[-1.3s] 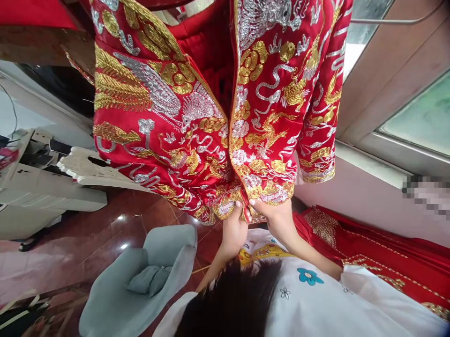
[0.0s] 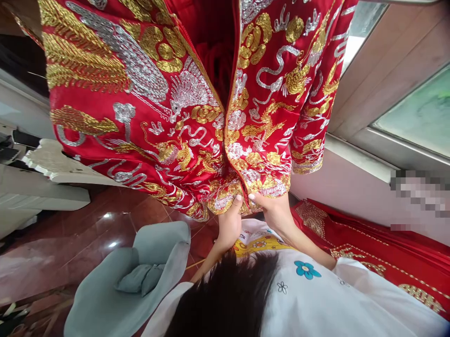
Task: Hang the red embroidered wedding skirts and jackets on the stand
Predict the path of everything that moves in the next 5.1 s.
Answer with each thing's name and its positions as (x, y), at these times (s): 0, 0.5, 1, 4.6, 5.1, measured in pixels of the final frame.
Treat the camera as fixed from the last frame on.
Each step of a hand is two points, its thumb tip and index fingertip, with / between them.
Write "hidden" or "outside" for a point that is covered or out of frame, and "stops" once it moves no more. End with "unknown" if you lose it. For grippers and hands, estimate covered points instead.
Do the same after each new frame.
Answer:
red embroidered wedding jacket: (211, 117) (207, 120) (211, 121) (206, 110) (222, 120)
right hand: (249, 194)/(261, 168) (246, 189)/(257, 166) (264, 204)/(274, 218) outside/(203, 37) outside

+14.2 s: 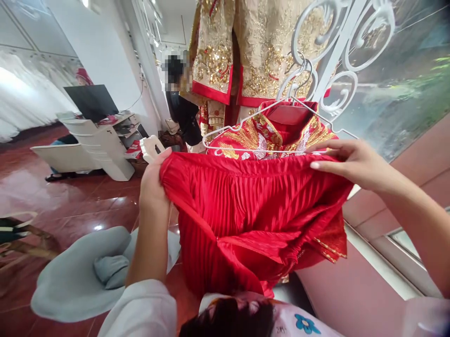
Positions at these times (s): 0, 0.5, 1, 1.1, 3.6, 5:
red pleated wedding skirt: (246, 220) (257, 211) (250, 200) (248, 202) (293, 250) (269, 204)
white wire hanger: (281, 128) (276, 124) (268, 120) (268, 119) (284, 185) (291, 129)
right hand: (309, 166)/(307, 155) (320, 128)/(319, 131) (329, 118)/(328, 137) (328, 119)/(332, 137) (333, 191)/(307, 172) (341, 128)/(350, 108)

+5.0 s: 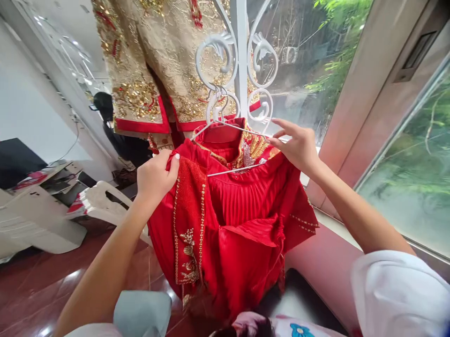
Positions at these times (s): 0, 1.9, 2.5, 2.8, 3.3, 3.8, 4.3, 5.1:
red pleated wedding skirt: (232, 229) (249, 215) (220, 224) (223, 219) (218, 219) (211, 215) (202, 218) (219, 226)
white wire hanger: (229, 148) (237, 142) (221, 145) (223, 145) (225, 147) (218, 148) (214, 151) (219, 149)
left hand: (175, 156)/(173, 158) (178, 160)/(172, 173) (174, 159)/(170, 173) (164, 152)/(156, 170) (146, 139)/(147, 146) (124, 123)/(123, 134) (109, 136)/(111, 154) (173, 154)/(170, 163)
right hand: (268, 137)/(269, 119) (332, 91)/(326, 97) (250, 141)/(250, 134) (210, 117)/(216, 116) (210, 118)/(212, 116) (208, 113)/(210, 115) (207, 116)/(209, 118) (248, 109)/(246, 114)

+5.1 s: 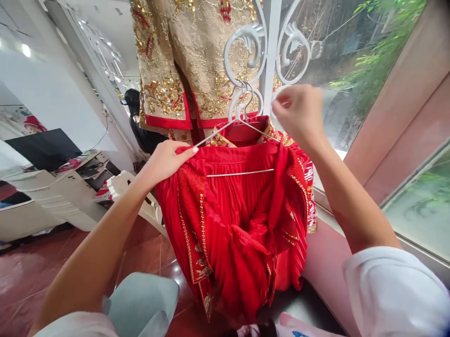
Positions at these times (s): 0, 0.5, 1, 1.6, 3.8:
red pleated wedding skirt: (236, 225) (238, 218) (229, 224) (238, 220) (253, 225)
left hand: (196, 150)/(192, 159) (202, 151)/(196, 144) (281, 171)/(276, 175) (284, 175)/(284, 177) (336, 162)/(319, 173)
right hand: (275, 107)/(272, 113) (297, 178)/(291, 166) (306, 158)/(301, 155) (315, 114)/(314, 114) (346, 82)/(338, 110)

